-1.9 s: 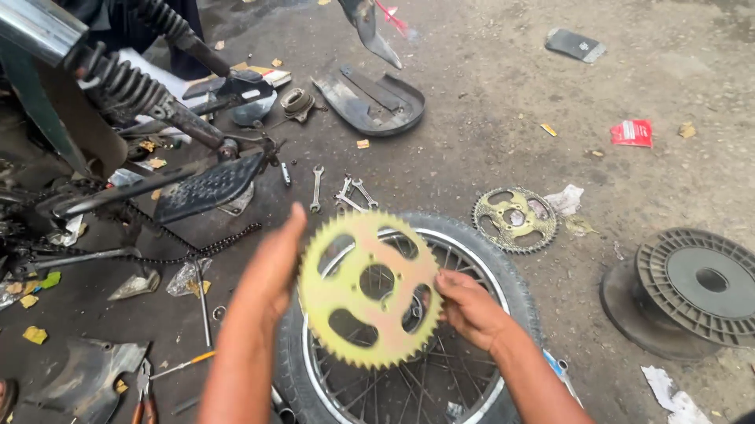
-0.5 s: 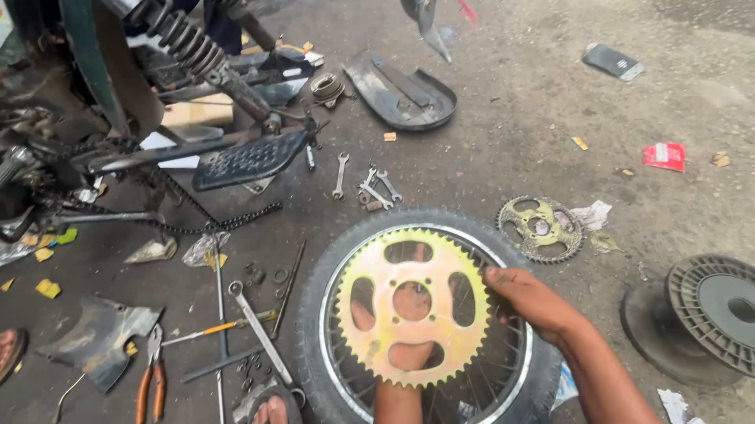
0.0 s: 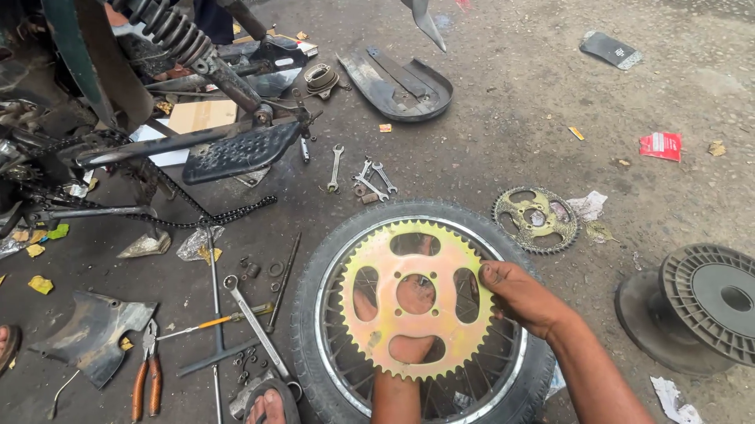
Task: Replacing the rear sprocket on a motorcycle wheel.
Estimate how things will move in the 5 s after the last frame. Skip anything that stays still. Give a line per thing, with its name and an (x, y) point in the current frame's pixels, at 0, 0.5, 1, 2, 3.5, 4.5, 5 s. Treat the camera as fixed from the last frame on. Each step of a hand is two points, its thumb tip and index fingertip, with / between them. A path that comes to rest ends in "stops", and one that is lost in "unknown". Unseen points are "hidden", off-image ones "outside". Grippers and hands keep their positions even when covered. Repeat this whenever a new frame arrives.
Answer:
left hand: (415, 277)/(450, 257) (320, 293)/(365, 292) (342, 301)/(371, 303) (388, 340)/(375, 333) (382, 276)/(367, 267) (386, 279)/(372, 270) (387, 277)/(373, 268)
right hand: (482, 268)/(470, 289) (480, 275)/(476, 297) (464, 257)/(451, 271) (447, 254)/(443, 274) (407, 212)/(415, 188) (456, 239)/(466, 218) (596, 378)/(614, 368)

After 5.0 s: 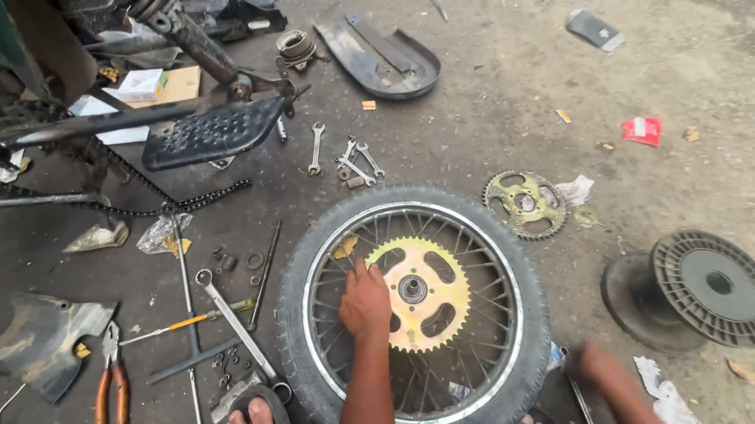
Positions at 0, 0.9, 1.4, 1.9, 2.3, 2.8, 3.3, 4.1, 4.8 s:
long silver ring spanner: (579, 397) (483, 334) (463, 301) (440, 346) (439, 336) (428, 336) (454, 235) (475, 294) (487, 308)
left hand: (374, 267)/(358, 258) (372, 266)/(358, 260) (373, 270)/(362, 264) (369, 266)/(356, 259) (363, 265)/(362, 264) (363, 269)/(369, 272) (363, 269)/(366, 279) (364, 271)/(359, 279) (366, 273)/(356, 278)
right hand: (568, 355)/(584, 345) (490, 335)/(487, 323) (473, 335)/(474, 333) (455, 367)/(452, 370) (451, 357)/(454, 354) (458, 362)/(462, 356) (461, 252)/(466, 261) (495, 288)/(502, 296) (488, 326)/(495, 329)

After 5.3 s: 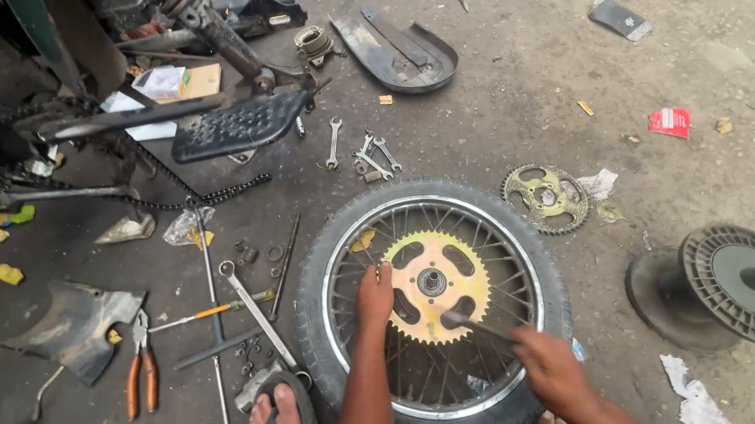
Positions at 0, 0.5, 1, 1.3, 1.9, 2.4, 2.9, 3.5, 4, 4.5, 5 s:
new gold sprocket: (433, 286) (426, 294) (426, 299) (423, 297) (429, 303) (422, 288) (421, 289) (424, 291) (428, 291) stops
long silver ring spanner: (495, 334) (493, 308) (506, 260) (502, 272) (501, 296) (482, 233) (472, 247) (490, 285) (559, 275) (562, 299) (571, 308)
left hand: (385, 266)/(381, 269) (382, 270)/(373, 275) (384, 272)/(373, 280) (385, 275)/(373, 281) (384, 274)/(370, 277) (379, 277)/(361, 276) (382, 282)/(378, 283) (385, 282)/(367, 280) (385, 281)/(368, 280) (253, 329)/(244, 326) (250, 371)/(220, 375)
right hand: (505, 346)/(504, 337) (518, 318)/(523, 318) (507, 289)/(513, 295) (507, 296)/(514, 301) (513, 304)/(520, 314) (494, 247)/(497, 251) (497, 269)/(497, 272) (510, 303)/(514, 303) (571, 291)/(568, 295) (560, 305)/(562, 298) (539, 313)/(546, 305)

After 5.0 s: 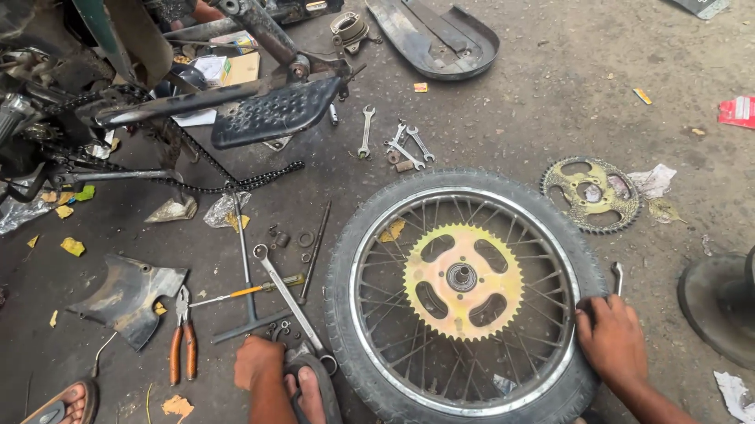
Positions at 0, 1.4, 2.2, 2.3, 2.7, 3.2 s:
left hand: (283, 344)/(257, 345) (284, 210)/(275, 190) (430, 421)/(434, 394) outside/(442, 401) outside outside
right hand: (579, 312)/(588, 304) (552, 318)/(567, 297) (552, 316)/(562, 291) (554, 317)/(564, 292) (555, 323)/(567, 297) (561, 321)/(573, 294)

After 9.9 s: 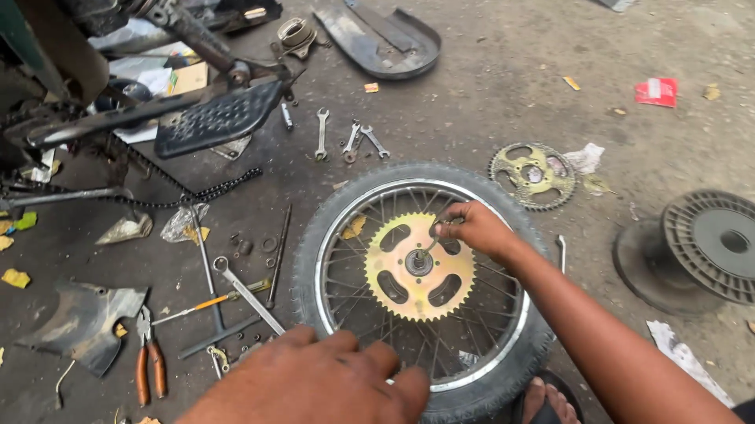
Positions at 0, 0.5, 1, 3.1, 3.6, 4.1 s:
small gold lock plate: (426, 251) (420, 265) (414, 272) stops
left hand: outside/(383, 394) (364, 418)/(380, 382) outside/(390, 398) outside/(397, 423) outside/(381, 420) unknown
right hand: (436, 233)/(436, 228) (433, 278)/(433, 277) (425, 280)/(429, 282) (463, 241)/(461, 229) (449, 241)/(449, 223) (448, 247)/(440, 241)

